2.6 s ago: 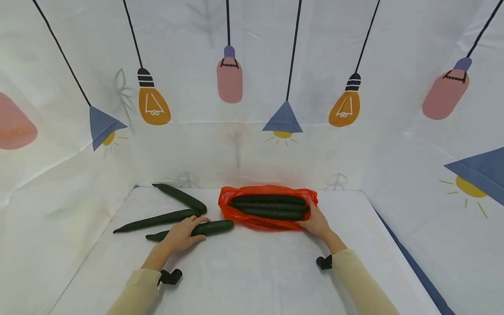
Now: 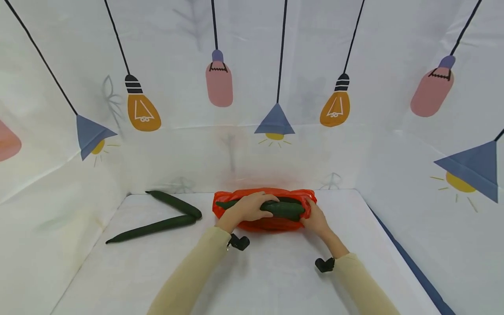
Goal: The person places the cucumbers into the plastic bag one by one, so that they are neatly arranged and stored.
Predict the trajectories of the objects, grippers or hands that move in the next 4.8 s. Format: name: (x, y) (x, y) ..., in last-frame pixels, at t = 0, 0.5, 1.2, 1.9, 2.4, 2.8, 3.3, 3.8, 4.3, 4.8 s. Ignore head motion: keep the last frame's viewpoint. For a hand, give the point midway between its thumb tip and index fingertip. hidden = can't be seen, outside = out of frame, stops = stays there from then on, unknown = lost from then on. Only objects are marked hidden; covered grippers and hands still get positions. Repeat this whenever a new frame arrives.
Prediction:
left hand: (276, 211) (280, 209) (275, 201) (278, 203) (279, 202) (278, 203) (273, 200) (249, 192) (219, 197) (202, 206)
right hand: (306, 210) (301, 215) (296, 215) stops

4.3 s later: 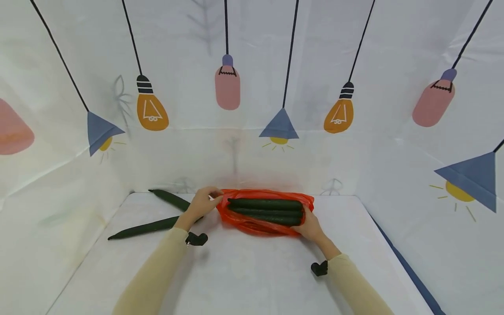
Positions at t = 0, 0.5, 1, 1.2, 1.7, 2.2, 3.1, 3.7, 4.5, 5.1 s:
long dark green cucumber: (153, 227) (153, 227) (153, 227) (153, 227) (153, 227) (153, 227) (153, 226) (154, 223) (169, 216) (197, 210)
left hand: (222, 198) (205, 206) (193, 215) (189, 217) (180, 218) (173, 220) (171, 225) (171, 222) (184, 217) (212, 213)

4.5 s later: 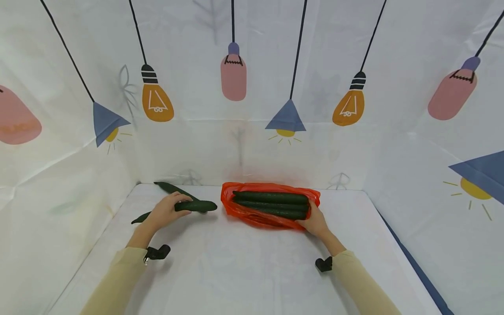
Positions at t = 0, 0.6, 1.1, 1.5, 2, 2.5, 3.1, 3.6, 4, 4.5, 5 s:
long dark green cucumber: (174, 208) (202, 203) (232, 194) (250, 193) (264, 195) (273, 200) (272, 205) stops
left hand: (189, 209) (217, 206) (248, 198) (264, 197) (280, 198) (290, 205) (289, 208) (286, 207) stops

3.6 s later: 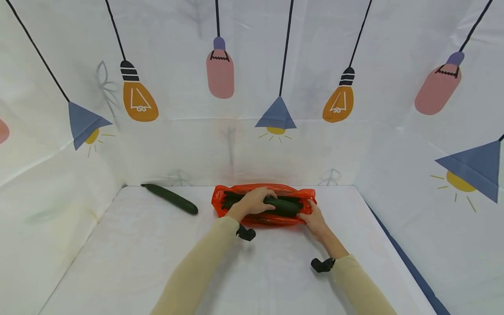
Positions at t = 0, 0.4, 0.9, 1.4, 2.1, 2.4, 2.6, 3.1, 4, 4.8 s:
dark green cucumber: (171, 197) (171, 197) (171, 197) (171, 197) (171, 197) (171, 197) (171, 197) (171, 197) (170, 198) (157, 216)
left hand: (278, 205) (277, 207) (277, 206) (276, 206) (261, 207) (251, 202) (241, 201) (211, 200) (185, 206) (177, 215)
right hand: (304, 208) (305, 208) (304, 209) (305, 209) (303, 209) (302, 207) (303, 206) (303, 198) (301, 200) (299, 202)

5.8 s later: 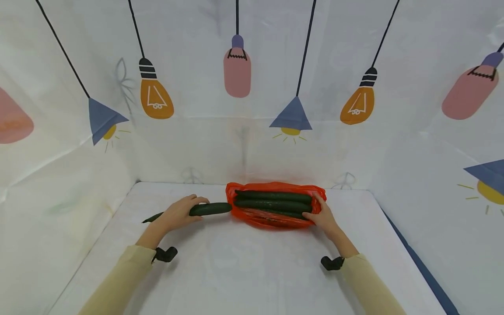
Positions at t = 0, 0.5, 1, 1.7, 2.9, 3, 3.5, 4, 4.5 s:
dark green cucumber: (187, 211) (198, 205) (219, 200) (254, 198) (278, 201) stops
left hand: (205, 214) (217, 209) (235, 203) (269, 201) (295, 204) (295, 204) (294, 203) (294, 202) (285, 199)

